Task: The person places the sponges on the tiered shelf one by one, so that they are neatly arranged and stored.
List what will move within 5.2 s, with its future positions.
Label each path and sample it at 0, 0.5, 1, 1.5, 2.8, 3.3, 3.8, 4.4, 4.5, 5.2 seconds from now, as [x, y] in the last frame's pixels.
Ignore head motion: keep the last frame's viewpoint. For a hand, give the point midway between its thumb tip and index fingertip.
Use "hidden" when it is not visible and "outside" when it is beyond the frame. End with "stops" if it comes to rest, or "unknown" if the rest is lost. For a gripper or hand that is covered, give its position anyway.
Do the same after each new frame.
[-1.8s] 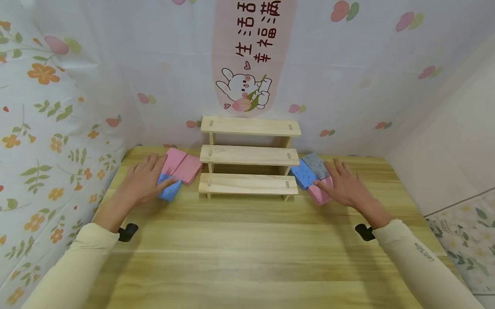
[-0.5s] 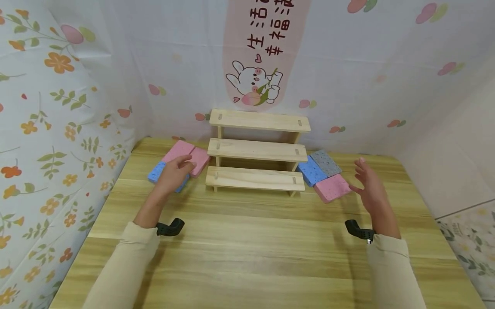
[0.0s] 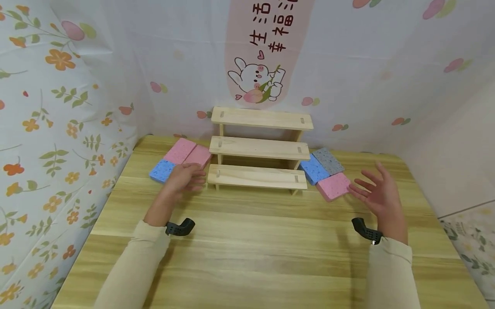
pink sponge: [335, 186] [335, 186] [335, 186] [334, 186] [335, 188] [339, 182] [337, 169] [334, 150] [333, 147] [305, 130]
left hand: [202, 165] [208, 168] [212, 169] stops
right hand: [372, 167] [368, 177] [358, 184] [352, 186] [354, 188] [358, 180] [355, 167] [351, 147] [350, 143] [325, 126]

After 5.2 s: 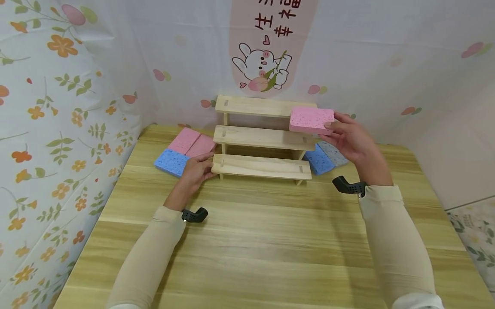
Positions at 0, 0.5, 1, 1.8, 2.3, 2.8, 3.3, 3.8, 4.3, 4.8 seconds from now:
pink sponge: [312, 120] [292, 114] [279, 104] [261, 103] [254, 101] [247, 100] stops
right hand: [332, 116] [310, 109] [294, 100] [276, 99] [268, 99] [259, 99] [259, 100] [262, 101] [280, 100] [291, 107]

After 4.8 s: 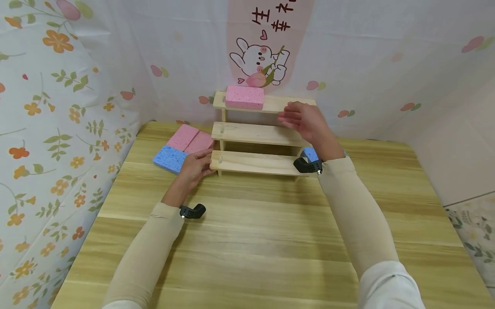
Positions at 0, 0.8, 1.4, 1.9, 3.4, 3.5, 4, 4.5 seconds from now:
right hand: [289, 103] [313, 119] [338, 135] [350, 148] [346, 155] [345, 156] [347, 154] [351, 153]

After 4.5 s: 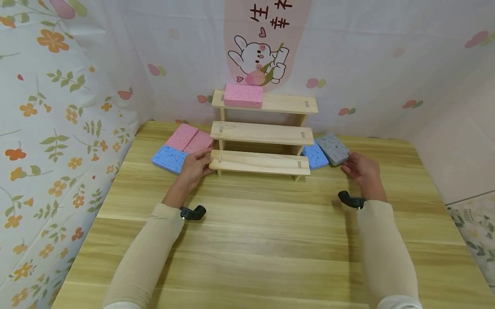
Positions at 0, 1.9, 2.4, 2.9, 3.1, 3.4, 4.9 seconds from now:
gray sponge: [333, 149] [350, 114] [334, 108] [316, 102] [310, 101] [301, 100] [288, 98]
right hand: [352, 152] [382, 100] [357, 97] [339, 91] [332, 90] [324, 89] [310, 93]

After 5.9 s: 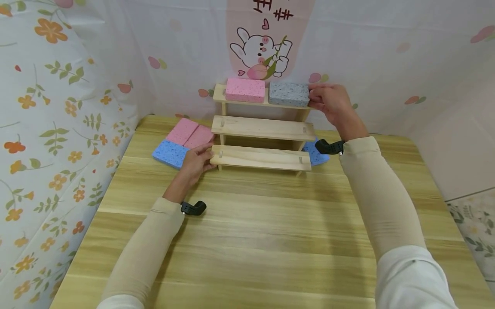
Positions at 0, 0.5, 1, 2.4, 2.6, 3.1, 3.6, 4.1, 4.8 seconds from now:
right hand: [311, 87] [325, 87] [335, 98] [339, 152] [339, 156] [333, 157] [329, 157] [330, 157] [339, 153]

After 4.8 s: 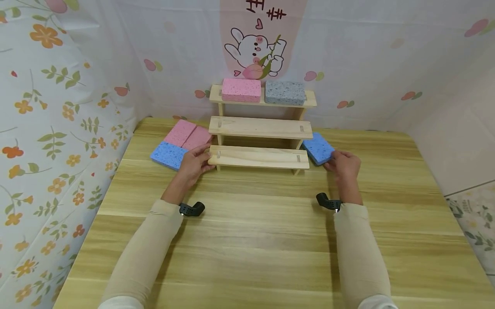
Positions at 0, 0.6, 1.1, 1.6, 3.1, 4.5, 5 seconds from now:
blue sponge: [318, 149] [331, 141] [336, 139] [342, 131] [301, 121] [259, 122] [252, 123]
right hand: [337, 151] [353, 142] [362, 134] [367, 125] [322, 111] [280, 114] [273, 113]

